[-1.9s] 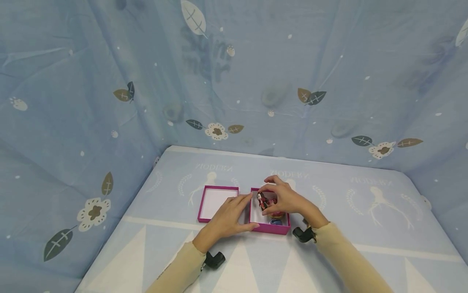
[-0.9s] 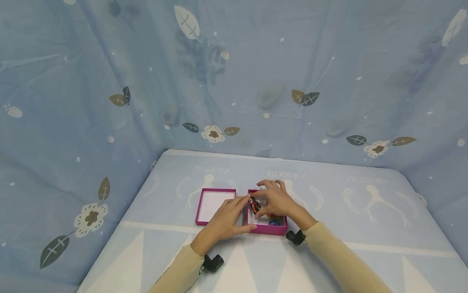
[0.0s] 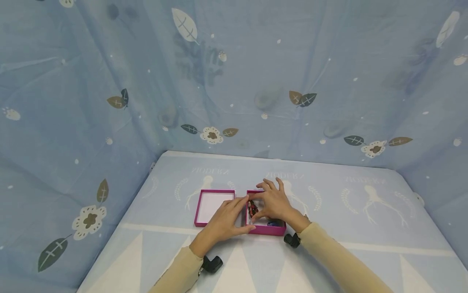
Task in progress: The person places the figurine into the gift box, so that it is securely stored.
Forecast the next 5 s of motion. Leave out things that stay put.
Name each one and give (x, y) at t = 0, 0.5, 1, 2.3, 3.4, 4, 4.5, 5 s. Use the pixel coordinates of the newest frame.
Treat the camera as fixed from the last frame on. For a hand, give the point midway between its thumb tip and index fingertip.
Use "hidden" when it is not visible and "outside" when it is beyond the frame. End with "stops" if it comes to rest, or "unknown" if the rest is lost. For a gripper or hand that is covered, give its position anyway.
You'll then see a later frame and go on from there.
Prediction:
right hand: (248, 210) (248, 211) (249, 211) (249, 208) (258, 205) (279, 200) (296, 203) (302, 215)

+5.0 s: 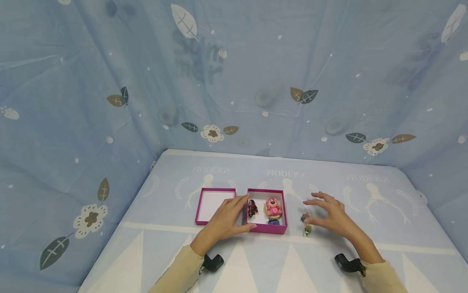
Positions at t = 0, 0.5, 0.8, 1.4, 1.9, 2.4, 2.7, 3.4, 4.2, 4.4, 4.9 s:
gray-haired figurine in yellow: (306, 225) (306, 225) (306, 225) (308, 223) (310, 221) (311, 218) (309, 215) (305, 209) (284, 202) (278, 203) (268, 205)
right hand: (303, 213) (303, 221) (303, 222) (304, 224) (304, 221) (306, 218) (305, 216) (300, 210) (280, 203) (273, 205) (263, 207)

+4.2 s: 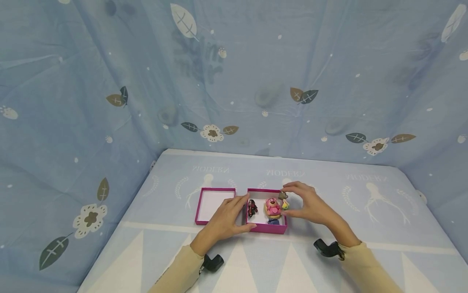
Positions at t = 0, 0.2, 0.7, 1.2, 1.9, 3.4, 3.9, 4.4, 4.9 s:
gray-haired figurine in yellow: (284, 202) (277, 203) (268, 205) (261, 207) (260, 212) stops
right hand: (279, 203) (273, 205) (263, 207) (256, 209) (255, 214) (258, 215) stops

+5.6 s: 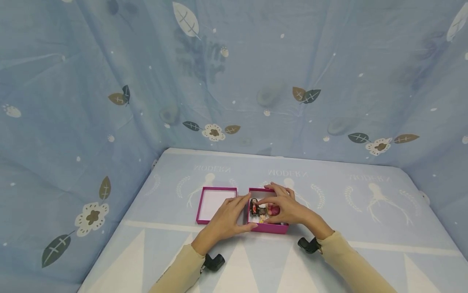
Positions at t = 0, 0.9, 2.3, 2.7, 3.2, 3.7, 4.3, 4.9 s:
magenta gift box lid: (217, 206) (217, 206) (217, 206) (217, 206) (216, 205) (216, 203) (231, 188) (256, 179)
left hand: (251, 210) (217, 202) (200, 209) (201, 210) (200, 210) (201, 207) (215, 192) (240, 182)
right hand: (260, 215) (263, 215) (225, 210) (225, 211) (225, 210) (225, 207) (250, 191) (274, 183)

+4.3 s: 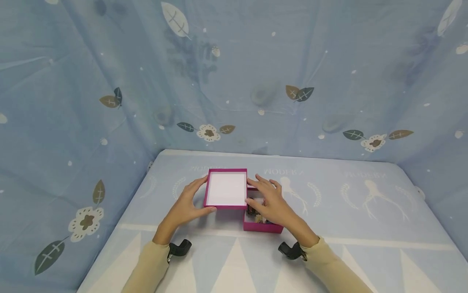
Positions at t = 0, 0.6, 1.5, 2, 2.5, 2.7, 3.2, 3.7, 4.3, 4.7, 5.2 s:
magenta gift box lid: (226, 189) (251, 179) (257, 171) (261, 172) (260, 176) (260, 178) (261, 181) (260, 184) (261, 185) (261, 190) (263, 198)
left hand: (210, 193) (235, 183) (240, 181) (240, 185) (239, 187) (238, 189) (241, 189) (241, 193) (242, 194) (242, 199) (246, 209)
right hand: (245, 191) (269, 183) (277, 178) (278, 180) (280, 186) (278, 194) (279, 200) (278, 199) (275, 196) (276, 201) (278, 211)

